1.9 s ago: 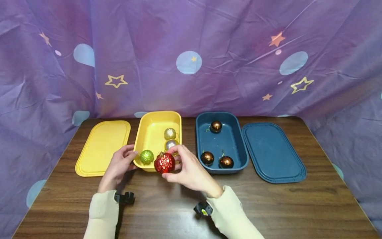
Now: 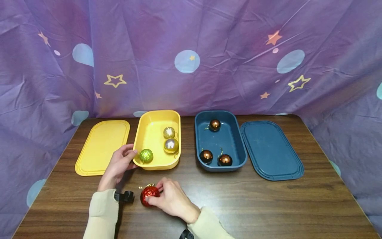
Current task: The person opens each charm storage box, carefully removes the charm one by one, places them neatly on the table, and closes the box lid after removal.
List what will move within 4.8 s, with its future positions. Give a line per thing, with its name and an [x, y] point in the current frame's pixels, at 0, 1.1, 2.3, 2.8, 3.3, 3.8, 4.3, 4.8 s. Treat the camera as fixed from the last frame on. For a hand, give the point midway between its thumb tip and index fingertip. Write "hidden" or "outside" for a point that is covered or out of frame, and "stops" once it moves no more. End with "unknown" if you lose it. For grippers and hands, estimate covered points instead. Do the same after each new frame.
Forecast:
red faceted ball ornament: [150, 196] [150, 193] [160, 186] [160, 185] [150, 192] [144, 191] stops
right hand: [158, 193] [157, 187] [166, 172] [165, 180] [158, 190] [155, 187] [159, 168] [154, 152]

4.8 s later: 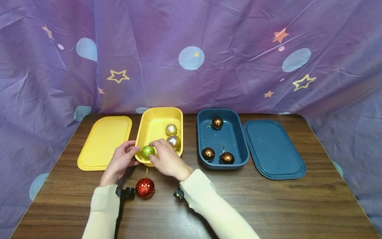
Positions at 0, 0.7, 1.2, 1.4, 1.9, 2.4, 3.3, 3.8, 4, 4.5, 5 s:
green glitter ball ornament: [148, 152] [146, 151] [148, 153] [149, 154] [150, 152] [149, 149] [164, 137] [170, 140] [172, 143] [174, 150] [172, 161]
right hand: [156, 149] [152, 148] [153, 150] [154, 151] [154, 148] [154, 146] [171, 136] [175, 140] [177, 142] [180, 149] [179, 161]

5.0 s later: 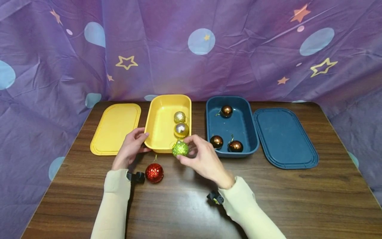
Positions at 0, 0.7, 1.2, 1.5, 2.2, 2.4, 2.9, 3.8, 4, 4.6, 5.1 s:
green glitter ball ornament: [180, 149] [182, 163] [183, 169] [183, 172] stops
right hand: [187, 150] [189, 161] [190, 167] [190, 170] [190, 170] [190, 169] [189, 169] [189, 166] [191, 163] [191, 142] [186, 131]

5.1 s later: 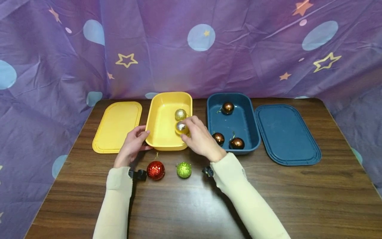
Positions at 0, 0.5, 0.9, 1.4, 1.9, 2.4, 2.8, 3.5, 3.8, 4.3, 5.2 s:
large shiny gold ball ornament: [182, 128] [181, 128] [181, 129] [181, 133] [181, 134] [181, 130] [182, 127] [184, 125] [187, 125] [191, 128] [199, 138]
right hand: [187, 129] [184, 130] [183, 130] [183, 132] [184, 133] [183, 129] [184, 125] [189, 126] [191, 124] [196, 129] [205, 140]

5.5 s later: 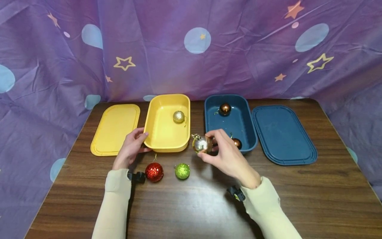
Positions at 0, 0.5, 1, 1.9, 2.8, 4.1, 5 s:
large shiny gold ball ornament: [202, 145] [207, 154] [213, 164] [213, 171] stops
right hand: [208, 146] [213, 154] [216, 161] [217, 170] stops

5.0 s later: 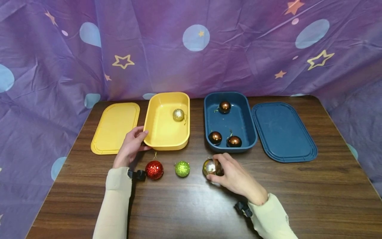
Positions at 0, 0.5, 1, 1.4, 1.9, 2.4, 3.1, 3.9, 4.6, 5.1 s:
small gold glitter ball ornament: [178, 115] [178, 115] [178, 115] [178, 115] [178, 115] [178, 115] [178, 115] [177, 120] [177, 128] [176, 128]
right hand: [215, 165] [221, 163] [220, 143] [207, 127] [194, 122] [189, 117] [184, 116] [183, 120] [182, 125] [181, 129]

